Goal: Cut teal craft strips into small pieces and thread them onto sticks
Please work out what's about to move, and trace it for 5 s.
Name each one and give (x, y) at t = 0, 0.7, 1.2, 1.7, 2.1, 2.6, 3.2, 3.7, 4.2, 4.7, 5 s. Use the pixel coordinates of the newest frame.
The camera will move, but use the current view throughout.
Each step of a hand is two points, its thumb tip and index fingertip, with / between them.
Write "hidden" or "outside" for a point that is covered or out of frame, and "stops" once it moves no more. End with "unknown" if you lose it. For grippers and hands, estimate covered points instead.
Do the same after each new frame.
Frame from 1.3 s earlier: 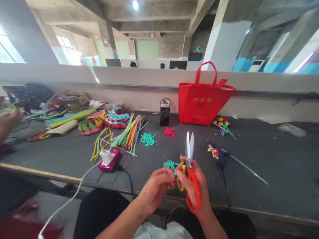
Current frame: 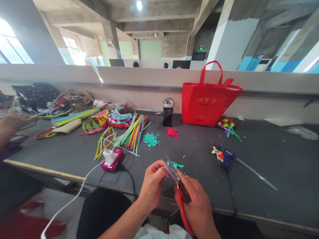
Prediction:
scissors with red and yellow handles: (178, 186) (178, 187) (178, 185) (179, 186) (179, 186) (209, 178) (199, 179) (201, 173) (200, 174) (187, 184) (187, 186)
small teal pipe cleaner piece: (167, 168) (169, 170) (170, 169) (170, 168) (171, 166) (153, 144) hidden hidden hidden hidden hidden
small teal pipe cleaner piece: hidden hidden hidden hidden hidden hidden hidden hidden (177, 150) (177, 157) (178, 163)
left hand: (169, 169)/(168, 172) (170, 169)/(167, 171) (170, 169)/(168, 172) (171, 168)/(169, 170) (171, 169)/(170, 171) (153, 145)/(154, 147) (152, 146)/(154, 145) (179, 168)/(179, 168) (175, 153)/(176, 154) (177, 163)/(175, 158) (179, 170)/(177, 167)
right hand: (179, 189)/(177, 171) (178, 190)/(177, 174) (178, 191)/(177, 175) (176, 190)/(177, 175) (178, 191)/(176, 176) (199, 179)/(205, 168) (194, 187)/(199, 170) (199, 188)/(202, 170) (197, 188)/(202, 172) (186, 198)/(193, 178) (186, 198)/(191, 180)

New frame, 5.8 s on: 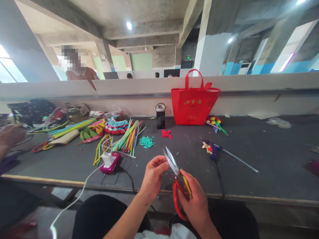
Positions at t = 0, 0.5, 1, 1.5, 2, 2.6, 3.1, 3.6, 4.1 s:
scissors with red and yellow handles: (178, 177) (182, 164) (179, 155) (179, 157) (176, 162) (170, 178) (171, 180) (174, 171) (172, 152)
small teal pipe cleaner piece: (168, 160) (168, 162) (165, 171) (170, 169) (167, 164) (161, 160) (162, 163) (159, 158) (163, 161)
left hand: (170, 163)/(168, 161) (169, 167)/(166, 163) (166, 172)/(166, 170) (168, 172)/(168, 175) (165, 167)/(164, 169) (163, 164)/(161, 167) (163, 165)/(162, 167) (159, 164)/(159, 165) (163, 165)/(163, 167)
right hand: (180, 186)/(181, 171) (177, 172)/(182, 160) (174, 162)/(179, 153) (173, 165)/(179, 154) (172, 171)/(177, 159) (168, 188)/(172, 171) (170, 188)/(173, 174) (170, 178)/(175, 165) (166, 157)/(169, 150)

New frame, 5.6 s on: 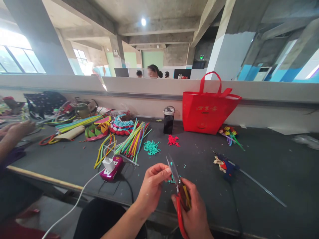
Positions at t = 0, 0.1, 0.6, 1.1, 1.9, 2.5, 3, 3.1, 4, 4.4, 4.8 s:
scissors with red and yellow handles: (179, 187) (179, 187) (179, 187) (189, 175) (190, 167) (180, 184) (178, 189) (178, 189) (178, 193) stops
small teal pipe cleaner piece: (171, 165) (171, 165) (172, 167) (174, 169) (179, 176) (169, 167) (171, 168) (170, 168) (169, 170) (170, 172) (172, 173)
left hand: (171, 170)/(170, 175) (171, 170)/(170, 175) (172, 170)/(172, 175) (173, 173)/(171, 179) (178, 182)/(176, 183) (170, 170)/(169, 174) (171, 172)/(170, 177) (171, 172)/(170, 177) (169, 174)/(168, 176) (170, 177)/(169, 180) (172, 178)/(171, 180)
right hand: (175, 195)/(181, 181) (175, 195)/(181, 181) (175, 195)/(180, 181) (182, 180)/(188, 170) (183, 173)/(188, 164) (176, 191)/(181, 177) (173, 198)/(181, 182) (173, 198)/(180, 183) (173, 200)/(177, 185) (174, 199)/(176, 185) (175, 198)/(175, 185)

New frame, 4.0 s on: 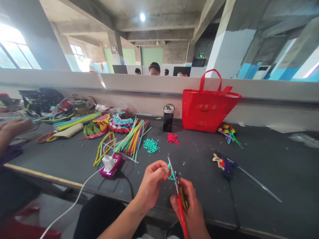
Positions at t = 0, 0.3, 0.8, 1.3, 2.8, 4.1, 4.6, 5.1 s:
scissors with red and yellow handles: (177, 189) (178, 189) (179, 189) (199, 186) (216, 186) (182, 145) (180, 147) (180, 148)
small teal pipe cleaner piece: (169, 167) (170, 169) (172, 170) (162, 154) hidden hidden hidden hidden
left hand: (169, 171)/(168, 173) (170, 174)/(169, 177) (172, 175)/(171, 177) (162, 157)/(160, 159) (154, 147)/(155, 147) (179, 137)/(179, 138) (177, 140)/(176, 140) (177, 140)/(176, 140)
right hand: (173, 196)/(177, 181) (174, 196)/(175, 182) (175, 194)/(174, 182) (193, 188)/(196, 182) (209, 188)/(209, 177) (182, 152)/(182, 140) (180, 153)/(180, 143) (180, 152)/(180, 143)

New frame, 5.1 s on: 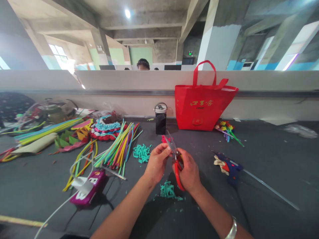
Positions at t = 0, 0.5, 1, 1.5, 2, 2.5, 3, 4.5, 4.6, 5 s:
scissors with red and yellow handles: (176, 157) (176, 156) (179, 157) (182, 154) (187, 153) (191, 152) (183, 153) (191, 152) (190, 153) (187, 155)
small teal pipe cleaner piece: (170, 147) (171, 147) (175, 148) (172, 147) (176, 150) (179, 156) (171, 147) (178, 155) (179, 156) (173, 148)
left hand: (172, 149)/(171, 149) (174, 149)/(172, 150) (175, 151)/(174, 153) (171, 150)/(171, 153) (173, 152)/(173, 153) (178, 156)/(179, 160) (171, 151)/(170, 152) (179, 158)/(179, 156) (178, 159)/(181, 158) (174, 153)/(173, 152)
right hand: (177, 162)/(176, 150) (176, 161)/(176, 150) (177, 160)/(176, 153) (178, 157)/(179, 150) (178, 156)/(183, 147) (182, 154)/(186, 145) (179, 157)/(182, 147) (183, 154)/(187, 146) unknown

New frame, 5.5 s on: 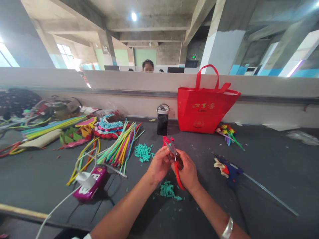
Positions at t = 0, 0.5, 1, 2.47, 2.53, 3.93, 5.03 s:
scissors with red and yellow handles: (176, 160) (176, 158) (177, 159) (181, 154) (180, 153) (160, 148) (194, 141)
small teal pipe cleaner piece: (170, 147) (170, 148) (170, 149) (151, 143) (152, 145) hidden hidden
left hand: (171, 150)/(171, 151) (171, 150)/(171, 152) (170, 149)/(171, 154) (151, 145)/(151, 143) (151, 146)/(151, 143) (160, 143)/(162, 144) (170, 189)/(175, 191)
right hand: (175, 162)/(174, 151) (176, 162)/(175, 151) (177, 162)/(176, 152) (181, 157)/(185, 145) (180, 157)/(186, 143) (172, 163)/(172, 147) (188, 153)/(198, 140)

